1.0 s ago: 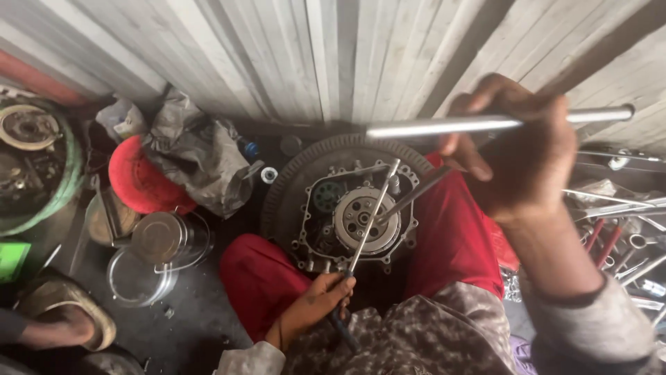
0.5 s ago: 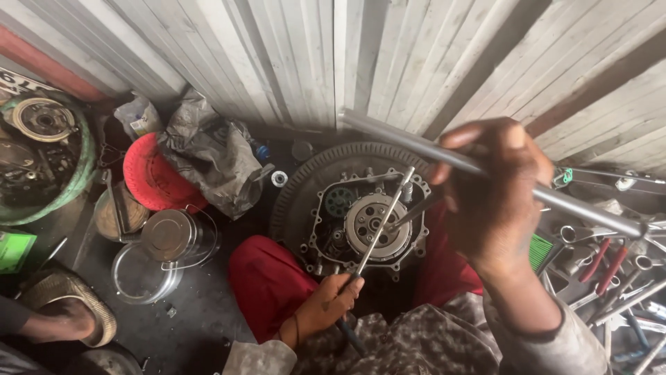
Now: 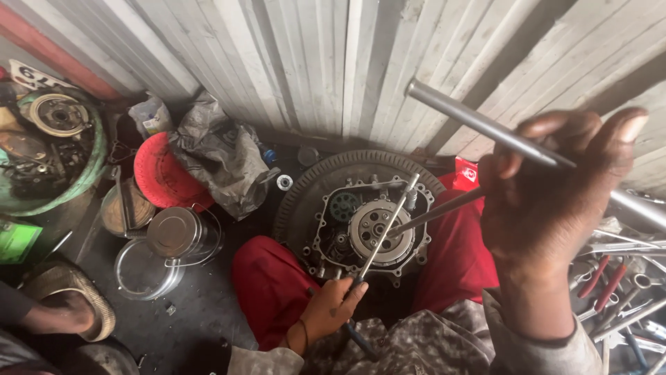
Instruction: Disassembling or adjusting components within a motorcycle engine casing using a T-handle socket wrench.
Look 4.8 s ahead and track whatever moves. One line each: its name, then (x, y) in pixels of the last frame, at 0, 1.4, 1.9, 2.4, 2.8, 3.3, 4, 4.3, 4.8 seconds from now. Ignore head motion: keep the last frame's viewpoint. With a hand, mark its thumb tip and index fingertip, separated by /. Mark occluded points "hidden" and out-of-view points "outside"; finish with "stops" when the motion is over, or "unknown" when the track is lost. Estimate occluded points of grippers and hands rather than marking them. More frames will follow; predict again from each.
T-handle socket wrench: (526, 152) hidden (464, 166) (406, 145) (395, 142) (364, 164) (368, 132) (431, 145) (333, 146)
long screwdriver: (377, 250) (237, 314) (226, 307) stops
left hand: (366, 285)/(350, 304) (248, 325)/(256, 333) (305, 202)/(311, 138) (292, 126)/(314, 97) (285, 108)/(307, 93) (281, 74)/(296, 80) (237, 80)/(274, 115) (472, 243)/(470, 254) (506, 303)/(462, 217)

